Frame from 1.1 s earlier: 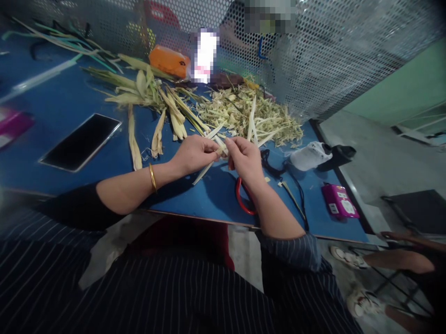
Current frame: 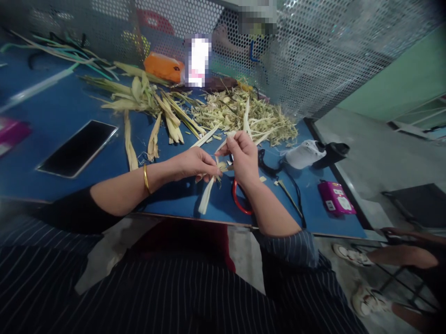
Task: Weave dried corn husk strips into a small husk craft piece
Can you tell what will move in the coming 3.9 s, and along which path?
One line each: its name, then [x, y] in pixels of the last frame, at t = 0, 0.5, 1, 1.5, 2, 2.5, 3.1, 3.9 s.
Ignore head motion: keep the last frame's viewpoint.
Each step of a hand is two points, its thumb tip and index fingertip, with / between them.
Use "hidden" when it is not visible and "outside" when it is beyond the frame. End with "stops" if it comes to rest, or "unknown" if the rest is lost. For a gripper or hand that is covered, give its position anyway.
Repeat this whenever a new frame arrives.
woven corn husk strip piece: [220, 166] [213, 150] [208, 145] [210, 144] [205, 143] [207, 145] [216, 158] [214, 154]
left hand: [223, 172]/[216, 178] [216, 155]/[211, 160] [212, 148]/[207, 153] [216, 146]/[208, 150] [214, 141]/[207, 145] [214, 144]/[207, 148] [223, 164]/[214, 173] [220, 149]/[218, 159]
right hand: [229, 134]/[230, 144] [223, 148]/[223, 155] [209, 157]/[205, 154] [206, 161]/[205, 164] [199, 172]/[195, 169] [213, 151]/[217, 161] [214, 145]/[221, 155] [221, 138]/[221, 152]

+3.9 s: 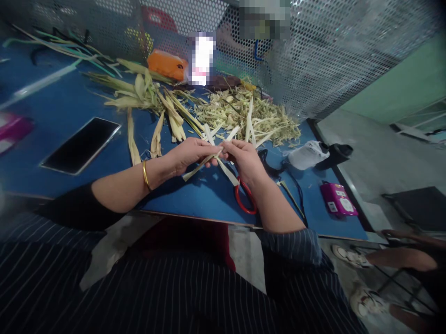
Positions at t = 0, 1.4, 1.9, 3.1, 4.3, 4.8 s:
woven corn husk strip piece: [217, 153] [210, 142] [210, 142] [214, 154] [214, 140] [217, 140]
left hand: [224, 149]/[222, 159] [216, 142]/[214, 142] [217, 145]/[213, 147] [221, 164]/[216, 166] [219, 138]/[217, 147] [220, 139]/[215, 151]
right hand: [226, 137]/[224, 151] [214, 159]/[207, 154] [215, 152]/[219, 163] [223, 143]/[226, 147] [219, 144]/[221, 156] [216, 146]/[219, 153]

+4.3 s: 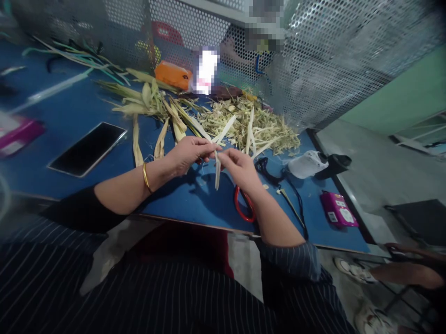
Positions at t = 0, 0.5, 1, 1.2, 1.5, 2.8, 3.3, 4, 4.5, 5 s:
woven corn husk strip piece: [215, 148] [218, 147] [222, 145] [220, 148] [215, 149] [220, 182] [213, 153] [207, 146] [212, 149] [216, 151]
left hand: [220, 146]/[218, 154] [222, 146]/[216, 158] [210, 134]/[211, 135] [221, 149]/[215, 159] [223, 151]/[218, 159] [226, 181]/[215, 190] [217, 157]/[210, 165] [218, 145]/[217, 143] [224, 151]/[223, 154] [218, 150]/[222, 152]
right hand: [220, 152]/[222, 162] [218, 153]/[220, 160] [230, 150]/[229, 156] [227, 152]/[224, 157] [225, 153]/[223, 157] [222, 151]/[221, 157] [222, 157]/[218, 157] [212, 165]/[209, 165] [208, 166]/[205, 167] [222, 150]/[228, 157]

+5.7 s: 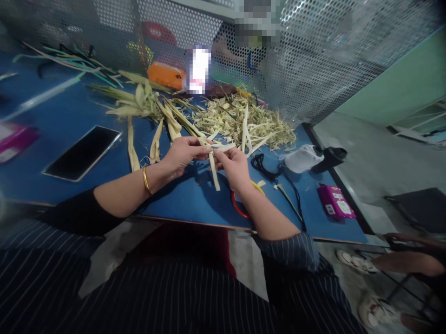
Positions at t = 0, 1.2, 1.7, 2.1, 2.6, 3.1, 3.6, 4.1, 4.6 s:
woven corn husk strip piece: [210, 148] [212, 147] [207, 145] [209, 149] [212, 151] [215, 155] [221, 168] [219, 164] [214, 155]
left hand: [216, 149]/[213, 144] [217, 156]/[213, 156] [214, 147]/[209, 147] [216, 151]/[211, 154] [214, 151]/[209, 152] [212, 162]/[208, 169] [220, 175]/[214, 180] [222, 172]/[215, 175] [219, 161]/[213, 163]
right hand: [214, 149]/[217, 152] [219, 147]/[222, 151] [209, 153]/[212, 161] [226, 142]/[226, 148] [220, 155]/[222, 160] [218, 154]/[218, 152] [224, 145]/[227, 151] [224, 145]/[224, 148] [222, 148]/[225, 155]

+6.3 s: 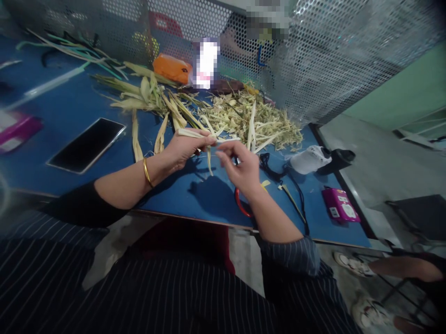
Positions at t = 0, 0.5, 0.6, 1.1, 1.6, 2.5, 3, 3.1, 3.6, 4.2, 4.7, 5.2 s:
woven corn husk strip piece: [211, 141] [217, 147] [217, 147] [220, 151] [216, 145] [217, 157] [211, 139] [211, 139] [210, 135] [210, 139] [213, 141] [219, 151]
left hand: [219, 141]/[213, 140] [224, 151]/[218, 151] [223, 150]/[217, 151] [225, 151]/[216, 156] [221, 151]/[203, 154] [224, 160]/[221, 168] [217, 143]/[214, 142] [216, 142]/[214, 142] [213, 142]/[213, 138] [218, 141]/[207, 142] [217, 139]/[214, 146] [223, 156]/[220, 159]
right hand: [217, 155]/[217, 152] [219, 152]/[222, 162] [221, 151]/[222, 162] [226, 141]/[224, 147] [224, 131]/[227, 141] [220, 135]/[223, 143] [206, 159]/[200, 156] [205, 160]/[203, 161] [214, 146]/[213, 134] [218, 144]/[220, 152] [225, 136]/[218, 149] [223, 141]/[228, 151]

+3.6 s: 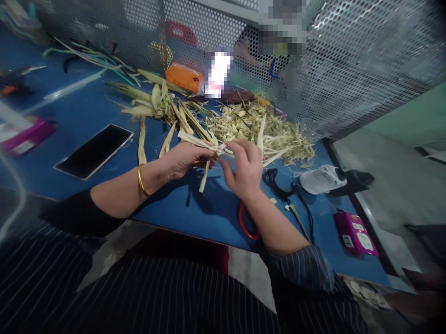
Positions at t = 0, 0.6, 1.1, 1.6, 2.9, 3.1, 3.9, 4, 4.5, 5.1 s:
woven corn husk strip piece: [216, 149] [216, 153] [219, 156] [224, 166] [226, 179] [225, 171] [219, 158] stops
left hand: [219, 157]/[219, 152] [224, 156]/[213, 156] [223, 154]/[219, 161] [228, 172]/[225, 175] [232, 183]/[227, 189] [233, 171]/[227, 180] [226, 159]/[223, 164] [224, 160]/[222, 160] [220, 162]/[223, 157] [224, 156]/[220, 157]
right hand: [220, 161]/[220, 148] [224, 158]/[225, 166] [231, 152]/[224, 164] [229, 156]/[234, 166] [226, 156]/[231, 163] [235, 150]/[232, 161] [230, 165]/[219, 161] [222, 173]/[211, 169] [216, 179]/[212, 186] [221, 161]/[221, 167]

